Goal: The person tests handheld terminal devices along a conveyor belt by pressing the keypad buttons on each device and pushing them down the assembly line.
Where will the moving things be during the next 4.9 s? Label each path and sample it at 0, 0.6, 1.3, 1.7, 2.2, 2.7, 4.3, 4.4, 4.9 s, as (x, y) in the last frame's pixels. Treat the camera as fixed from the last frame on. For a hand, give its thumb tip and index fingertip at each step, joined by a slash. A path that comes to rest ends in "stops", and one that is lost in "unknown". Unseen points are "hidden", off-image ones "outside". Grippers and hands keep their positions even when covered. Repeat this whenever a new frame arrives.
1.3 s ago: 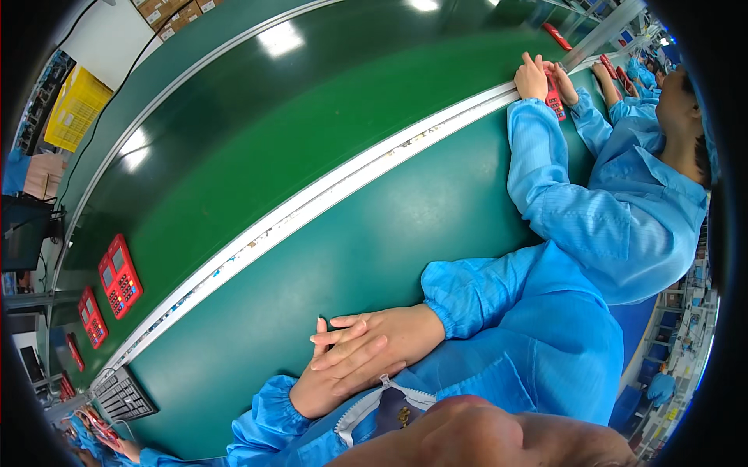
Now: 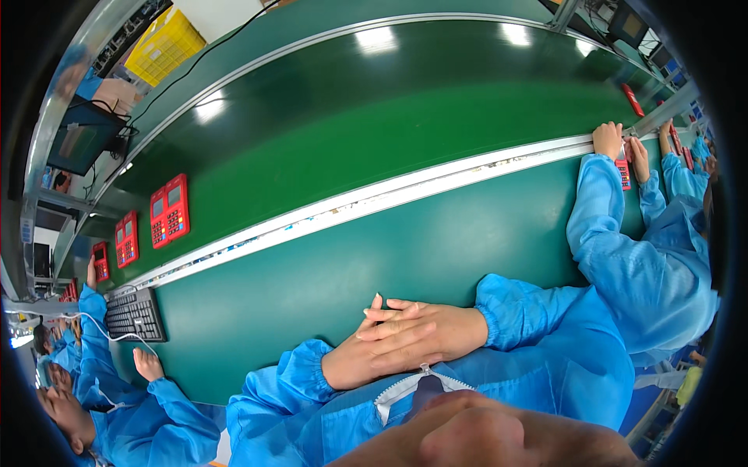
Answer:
left hand: (406, 367)/(436, 360) (409, 363)/(435, 346) (243, 288)/(256, 223) (270, 272)/(274, 229) (296, 270)/(298, 240) (370, 162)/(355, 125) (384, 286)/(388, 253) (400, 312)/(414, 276) (392, 318)/(408, 293)
right hand: (403, 363)/(368, 364) (421, 362)/(383, 344) (551, 174)/(544, 136) (556, 141)/(546, 132) (553, 126)/(552, 123) (441, 118)/(447, 99) (493, 73)/(492, 64) (465, 165)/(458, 162) (437, 254)/(432, 250)

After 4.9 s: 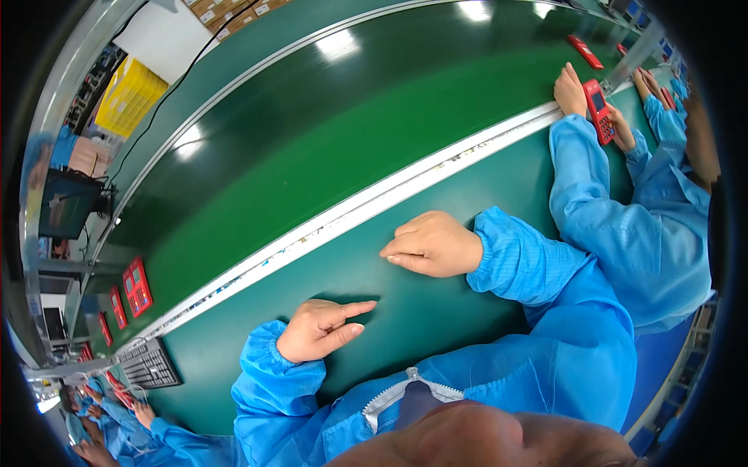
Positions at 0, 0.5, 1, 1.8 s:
left hand: (361, 330)/(373, 305) (355, 332)/(367, 306) (357, 350)/(369, 325) (358, 341)/(371, 316)
right hand: (394, 264)/(389, 260) (393, 264)/(389, 262) (394, 281)/(390, 277) (395, 272)/(389, 270)

